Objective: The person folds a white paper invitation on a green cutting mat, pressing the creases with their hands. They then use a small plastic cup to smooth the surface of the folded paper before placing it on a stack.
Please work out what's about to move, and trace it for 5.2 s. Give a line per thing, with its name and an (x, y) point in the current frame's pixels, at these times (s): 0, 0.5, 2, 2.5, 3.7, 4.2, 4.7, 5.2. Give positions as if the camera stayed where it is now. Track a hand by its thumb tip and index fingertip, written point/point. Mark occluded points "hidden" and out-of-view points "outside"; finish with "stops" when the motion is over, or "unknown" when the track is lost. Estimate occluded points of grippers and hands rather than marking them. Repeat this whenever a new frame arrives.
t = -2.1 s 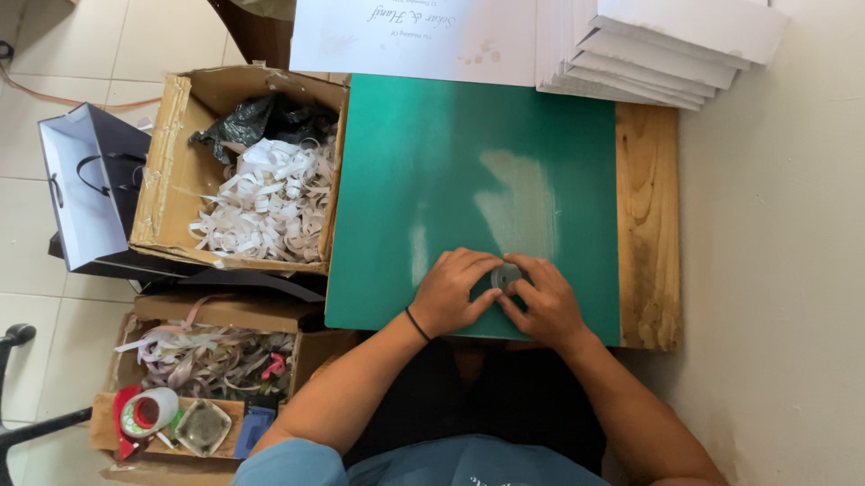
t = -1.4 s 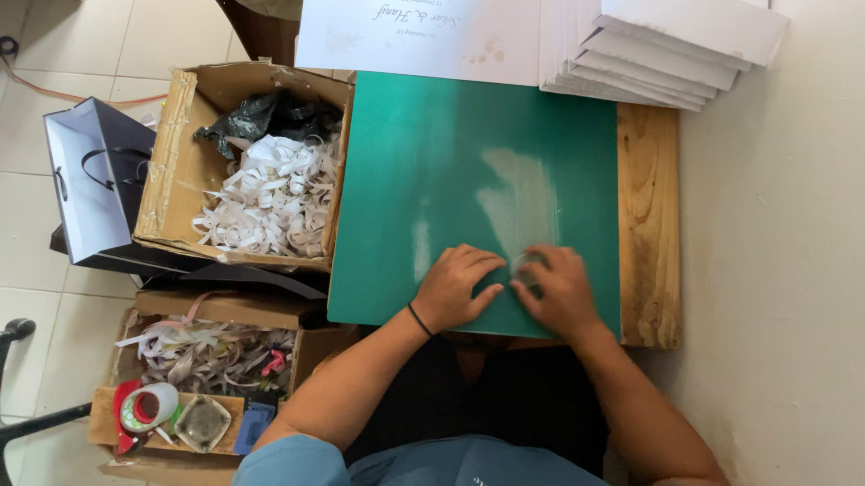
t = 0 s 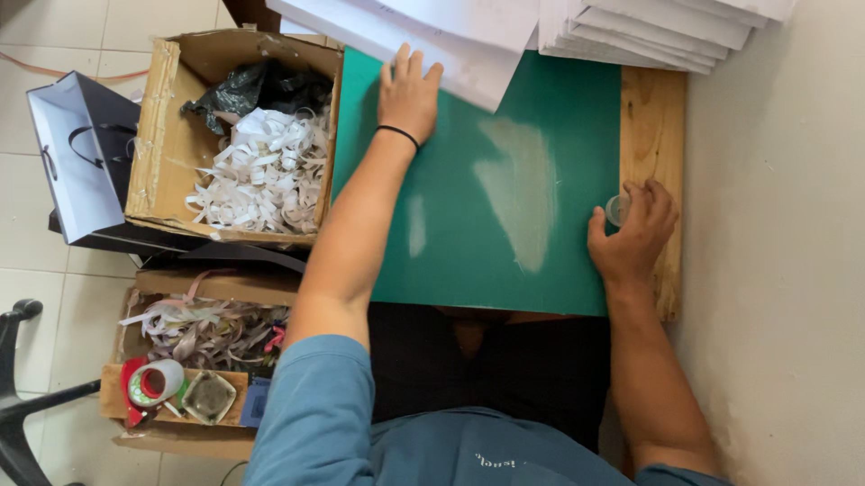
white paper wedding invitation: (426, 34) (435, 268) (462, 299) (459, 299) (463, 299) (521, 268) (509, 273) (508, 288)
left hand: (432, 82)/(445, 53) (477, 269)/(483, 239) (470, 253)/(495, 197) (481, 252)/(489, 201) (435, 283)/(436, 234) (425, 321)/(431, 316) (483, 385)/(481, 363) (459, 356)/(469, 329)
right hand: (601, 208)/(630, 180) (525, 260)/(513, 204) (493, 280)/(486, 261) (522, 248)/(499, 226) (539, 320)/(566, 266) (500, 185)/(501, 185) (443, 199)/(472, 179) (451, 245)/(474, 211)

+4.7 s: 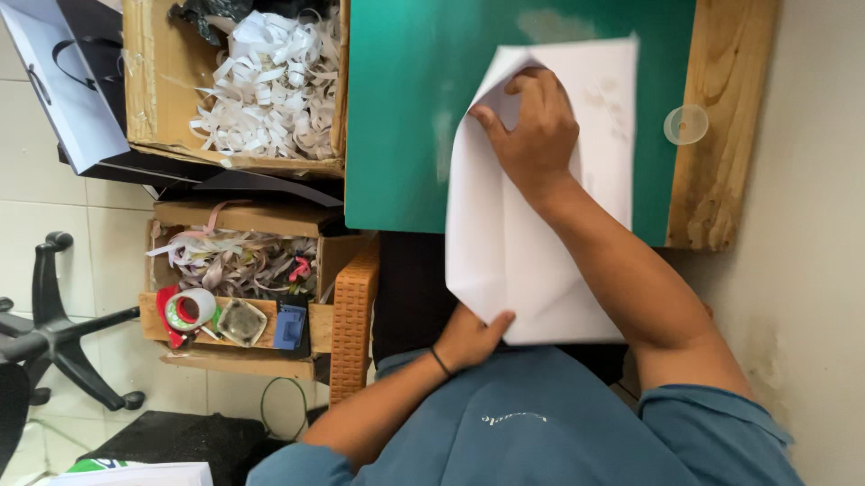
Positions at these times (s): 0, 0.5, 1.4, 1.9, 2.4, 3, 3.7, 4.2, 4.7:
small clear plastic cup: (685, 124) (685, 124) (685, 124) (685, 124) (685, 124) (684, 139) hidden hidden (733, 140)
white paper wedding invitation: (543, 203) (546, 226) (537, 235) (543, 233) (538, 234) (545, 230) (518, 151) (519, 139) (509, 126)
left hand: (507, 314)/(505, 293) (488, 290)/(499, 262) (503, 176)/(523, 117) (512, 146)/(521, 110) (444, 204)/(440, 163) (525, 212)/(531, 123) (493, 176)/(425, 117) (493, 167)/(426, 110) (469, 171)/(397, 122)
right hand: (469, 118)/(503, 93) (476, 171)/(503, 133) (558, 174)/(533, 151) (550, 215)/(555, 148) (523, 174)/(523, 111) (661, 154)/(667, 123) (506, 44)/(497, 18) (636, 132)/(634, 117) (566, 240)/(569, 202)

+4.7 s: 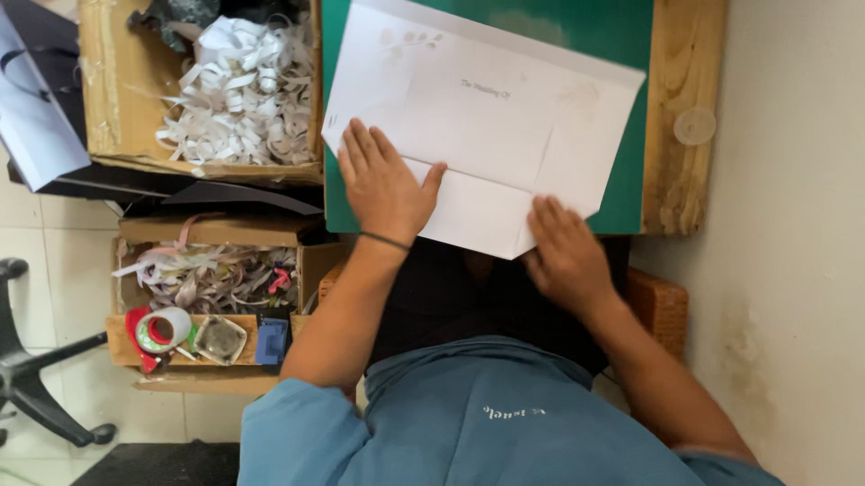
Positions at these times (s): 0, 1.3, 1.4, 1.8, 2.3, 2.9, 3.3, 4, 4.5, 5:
white paper wedding invitation: (484, 124) (495, 119) (497, 117) (492, 110) (491, 105) (477, 138) (497, 187) (497, 215) (497, 198) (490, 181)
left hand: (448, 170)/(373, 125) (424, 185)/(391, 202) (423, 181)/(391, 197) (422, 173)/(420, 153) (403, 168)/(300, 133) (528, 267)/(513, 227) (404, 185)/(395, 166) (427, 197)/(390, 212) (427, 185)/(416, 164) (404, 167)/(310, 133)
right hand: (546, 233)/(546, 196) (567, 190)/(590, 203) (566, 185)/(588, 198) (564, 170)/(569, 157) (569, 165)/(623, 127) (514, 212)/(526, 215) (590, 189)/(583, 178) (571, 190)/(596, 202) (575, 178)/(578, 163) (569, 151)/(617, 111)

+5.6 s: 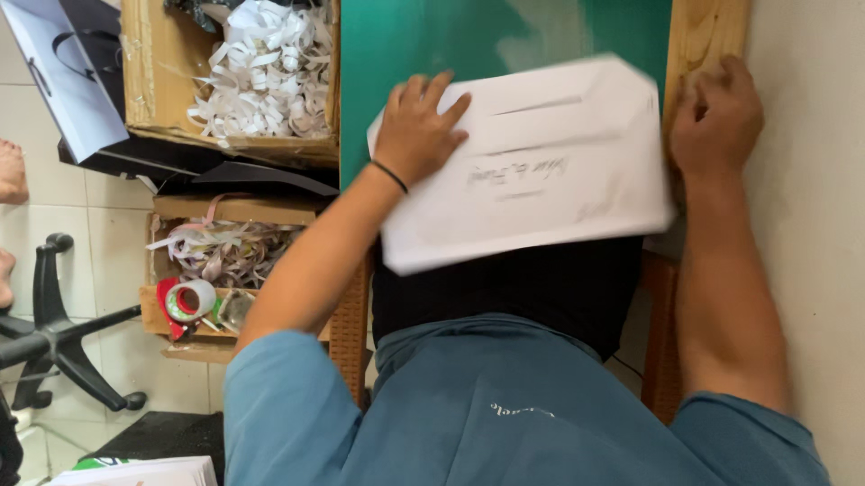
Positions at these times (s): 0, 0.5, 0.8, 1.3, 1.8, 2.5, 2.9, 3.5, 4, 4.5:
small clear plastic cup: (705, 97) hidden hidden hidden hidden (687, 73) (692, 67) (692, 67) (692, 67) (694, 98)
white paper wedding invitation: (520, 165) (546, 105) (543, 114) (558, 107) (559, 85) (528, 152) (499, 184) (484, 198) (477, 196) (452, 187)
left hand: (477, 135)/(477, 91) (506, 137)/(498, 59) (507, 141)/(497, 68) (517, 140)/(492, 50) (491, 218)/(432, 140) (503, 71)/(471, 13) (482, 103)/(489, 53) (481, 109)/(487, 39) (499, 81)/(494, 52) (501, 76)/(511, 31)
right hand: (688, 83)/(688, 70) (532, 184)/(517, 163) unknown

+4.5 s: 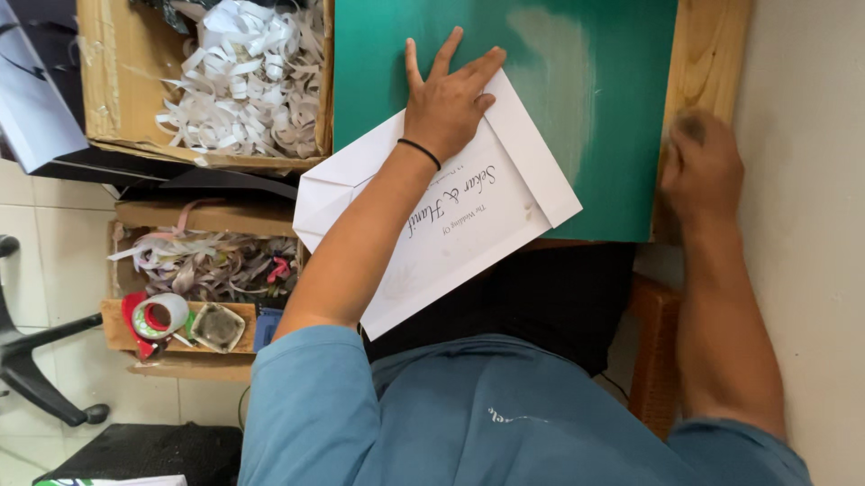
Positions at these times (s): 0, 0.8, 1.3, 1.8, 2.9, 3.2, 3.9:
small clear plastic cup: (688, 130) (570, 205) (576, 225) (676, 144) stops
white paper wedding invitation: (443, 203) (438, 202) (440, 201) (500, 119) (496, 210) (501, 211) (490, 201)
left hand: (496, 92)/(508, 47) (492, 98)/(519, 68) (498, 131)/(526, 103) (431, 257)/(408, 258) (462, 170)/(484, 88) (481, 179)/(487, 97) (443, 230)/(389, 194)
right hand: (662, 126)/(662, 111) (551, 210)/(540, 192) (560, 226)/(553, 217) (574, 132)/(597, 99) (482, 134)/(502, 60) (486, 139)/(503, 68) (497, 119)/(511, 52)

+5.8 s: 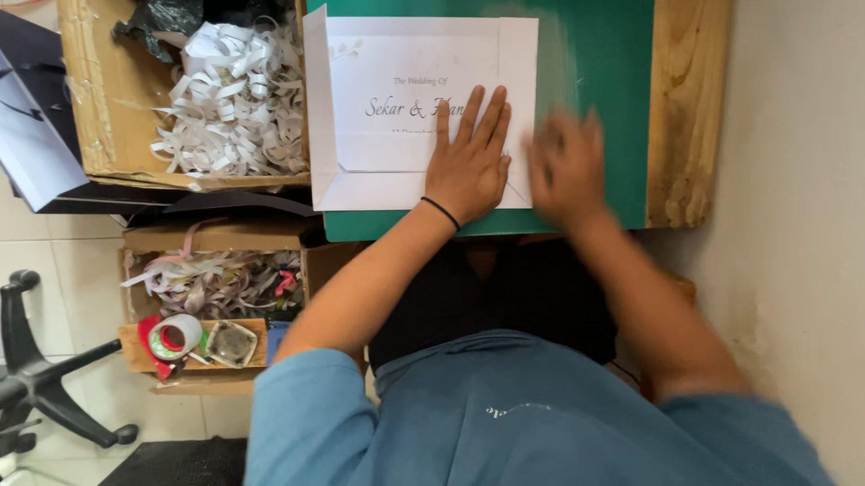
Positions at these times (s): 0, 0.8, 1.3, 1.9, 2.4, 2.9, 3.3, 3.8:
small clear plastic cup: (551, 142) (582, 108) (579, 109) (522, 150) (524, 157) stops
white paper wedding invitation: (424, 113) hidden hidden hidden hidden outside stops
right hand: (519, 134)/(518, 126) (560, 119)/(558, 99) (558, 128)/(556, 107) (516, 169)/(519, 153) (521, 176)/(521, 163) stops

